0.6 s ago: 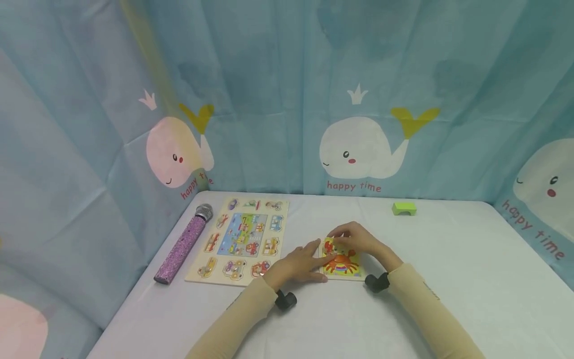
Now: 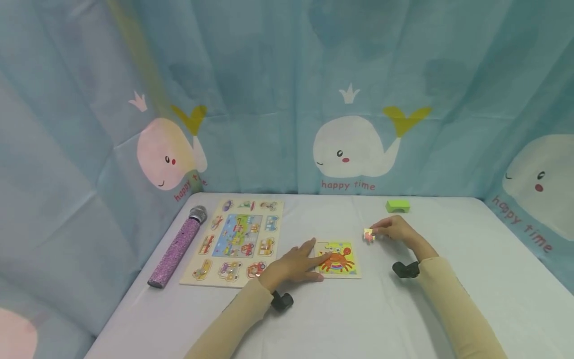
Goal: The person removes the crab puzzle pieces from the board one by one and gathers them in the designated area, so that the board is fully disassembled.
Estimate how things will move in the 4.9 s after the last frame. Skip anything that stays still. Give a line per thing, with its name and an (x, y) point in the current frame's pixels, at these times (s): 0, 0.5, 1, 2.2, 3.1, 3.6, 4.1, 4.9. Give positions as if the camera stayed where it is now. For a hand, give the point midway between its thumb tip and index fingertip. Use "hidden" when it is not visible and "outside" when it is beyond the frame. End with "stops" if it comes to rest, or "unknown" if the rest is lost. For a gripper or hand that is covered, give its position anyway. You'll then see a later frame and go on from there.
yellow crab eyes jigsaw piece: (335, 247) (335, 247) (335, 247) (334, 247) (335, 245) (336, 245) (335, 242) (379, 234)
right hand: (368, 231) (364, 232) (357, 233) (331, 251) (331, 249) (332, 247) (333, 243) (376, 230)

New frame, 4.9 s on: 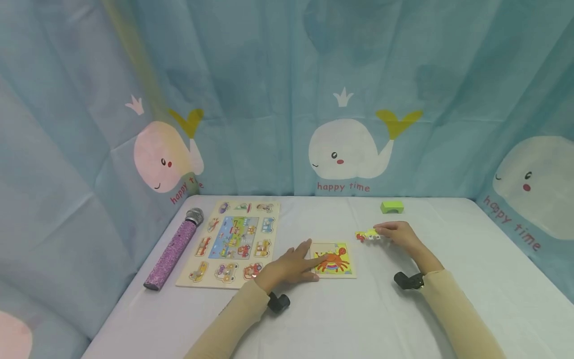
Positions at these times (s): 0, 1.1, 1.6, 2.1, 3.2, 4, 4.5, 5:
crab claw jigsaw piece: (343, 249) (343, 249) (343, 249) (342, 249) (343, 246) (343, 244) (361, 236) (406, 236)
right hand: (370, 231) (379, 231) (338, 249) (333, 253) (333, 253) (336, 245) (357, 232) (407, 232)

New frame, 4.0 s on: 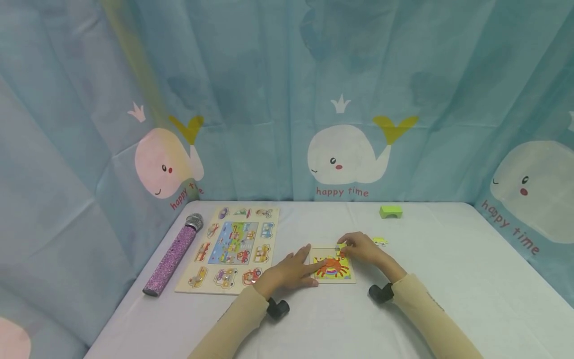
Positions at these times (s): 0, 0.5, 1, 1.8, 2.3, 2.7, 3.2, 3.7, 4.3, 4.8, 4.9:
crab claw jigsaw piece: (343, 248) (360, 241) (405, 241) (398, 242) stops
crab side legs jigsaw piece: (319, 263) (319, 263) (319, 263) (319, 263) (319, 263) (319, 263) (319, 264) (320, 262) (321, 261) (346, 249) (357, 247)
right hand: (335, 250) (356, 237) (406, 237) (399, 241) (356, 240) (320, 257) (316, 264) (316, 262) (318, 259) (347, 247) (356, 248)

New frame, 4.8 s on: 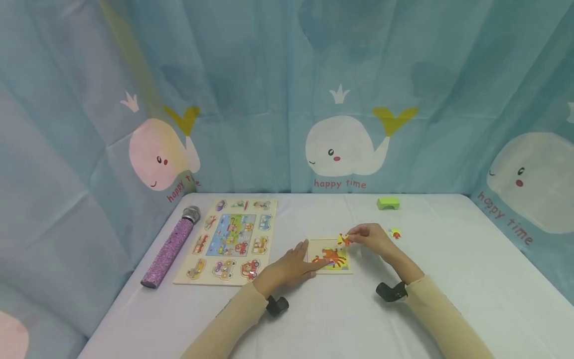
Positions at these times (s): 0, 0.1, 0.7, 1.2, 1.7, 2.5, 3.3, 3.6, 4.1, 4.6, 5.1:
crab side legs jigsaw piece: (343, 240) (355, 239) (362, 248) (362, 248) hidden hidden hidden hidden hidden hidden (362, 249)
orange crab body jigsaw piece: (330, 254) (330, 254) (330, 254) (330, 254) (330, 254) (328, 253) (329, 250) (330, 251) (332, 250) (358, 245) (381, 251)
right hand: (344, 238) (353, 239) (360, 246) (358, 244) (327, 249) (323, 252) (324, 249) (326, 248) (330, 248) (355, 243) (379, 248)

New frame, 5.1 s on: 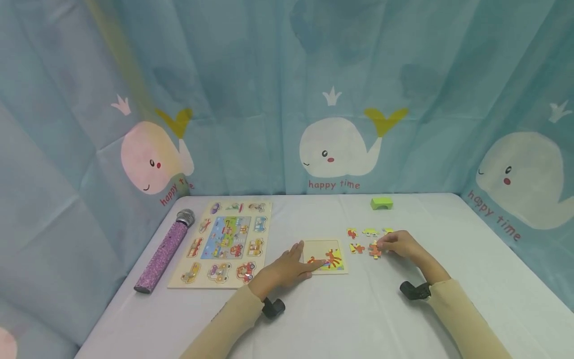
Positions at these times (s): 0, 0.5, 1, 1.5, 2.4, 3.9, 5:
crab side legs jigsaw piece: (335, 254) (335, 254) (335, 254) (335, 254) (335, 252) (365, 240) (394, 248)
right hand: (373, 248) (376, 248) (344, 249) (327, 256) (329, 255) (365, 242) (398, 251)

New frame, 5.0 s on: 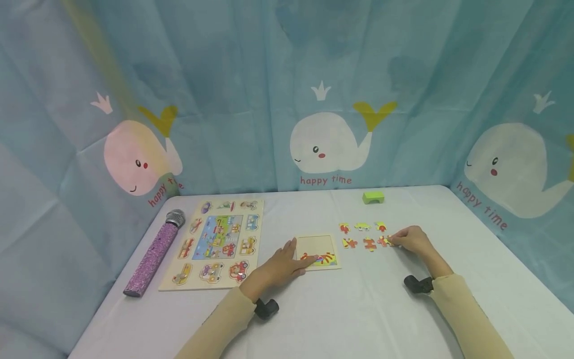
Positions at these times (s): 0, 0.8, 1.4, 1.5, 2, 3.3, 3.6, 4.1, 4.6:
crab legs corner jigsaw piece: (307, 260) (306, 261) (306, 262) (306, 261) (306, 261) (304, 259) (305, 259) (306, 258) (332, 247)
right hand: (390, 244) (355, 238) (304, 257) (303, 258) (302, 259) (301, 258) (301, 257) (302, 258) (331, 249)

